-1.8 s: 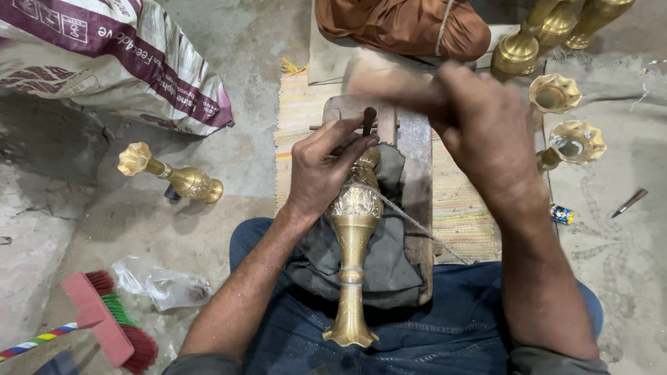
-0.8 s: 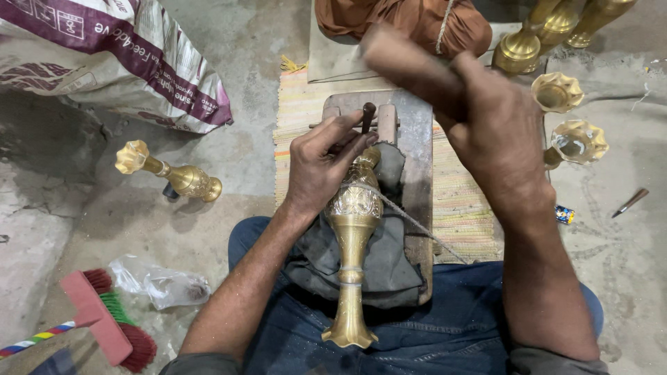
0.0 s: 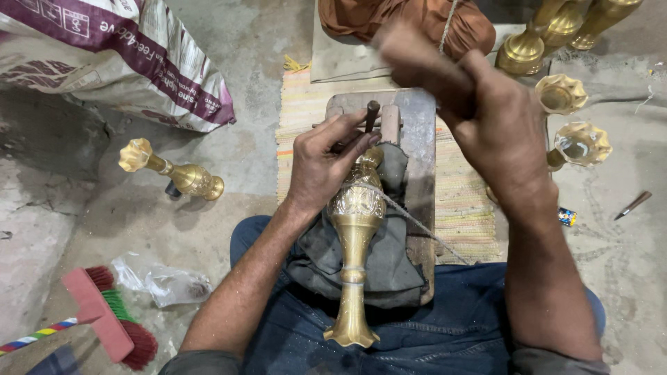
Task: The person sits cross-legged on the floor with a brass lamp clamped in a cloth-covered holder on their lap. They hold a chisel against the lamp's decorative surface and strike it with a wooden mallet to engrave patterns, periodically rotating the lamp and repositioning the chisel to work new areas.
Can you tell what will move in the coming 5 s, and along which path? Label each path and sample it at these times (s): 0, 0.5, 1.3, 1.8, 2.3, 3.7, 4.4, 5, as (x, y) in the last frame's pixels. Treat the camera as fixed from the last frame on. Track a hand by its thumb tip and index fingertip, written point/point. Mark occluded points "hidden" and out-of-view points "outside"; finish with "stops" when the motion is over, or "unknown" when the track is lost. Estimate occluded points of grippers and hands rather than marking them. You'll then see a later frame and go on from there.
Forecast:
wooden mallet stick: (450, 85) (450, 89) (458, 87) (452, 85) (448, 97) (467, 68) (445, 99) (446, 99)
right hand: (442, 108)/(454, 78) (446, 108)/(459, 86) (453, 105)/(468, 82) (448, 110)/(458, 88) (449, 110)/(457, 88) (445, 109)/(451, 79) (439, 113)/(449, 87) (440, 115)/(447, 89)

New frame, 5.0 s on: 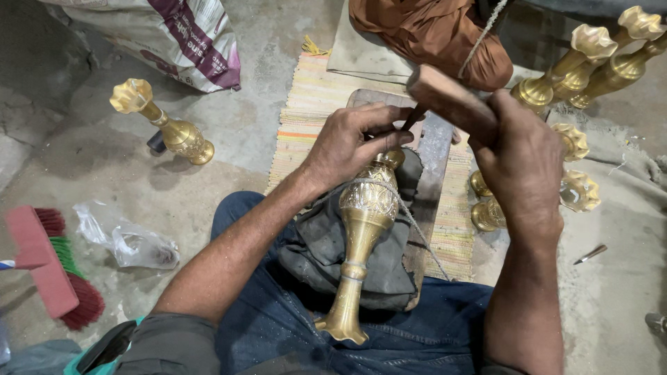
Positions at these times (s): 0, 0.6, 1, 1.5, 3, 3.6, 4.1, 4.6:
wooden mallet stick: (479, 120) (466, 122) (420, 140) (428, 147) (514, 132) (506, 138) (500, 134) (495, 126)
dark metal chisel: (409, 123) (403, 120) (368, 114) (401, 128) (418, 140) (416, 142) (418, 136) (418, 134)
left hand: (405, 141)/(411, 120) (399, 139)/(408, 112) (375, 126)/(378, 105) (405, 144)/(405, 119) (419, 156)/(417, 131) stops
right hand: (469, 134)/(483, 111) (446, 141)/(460, 113) (399, 156)/(410, 165) (402, 161)/(399, 160) (496, 133)/(520, 113) (486, 139)/(512, 118) stops

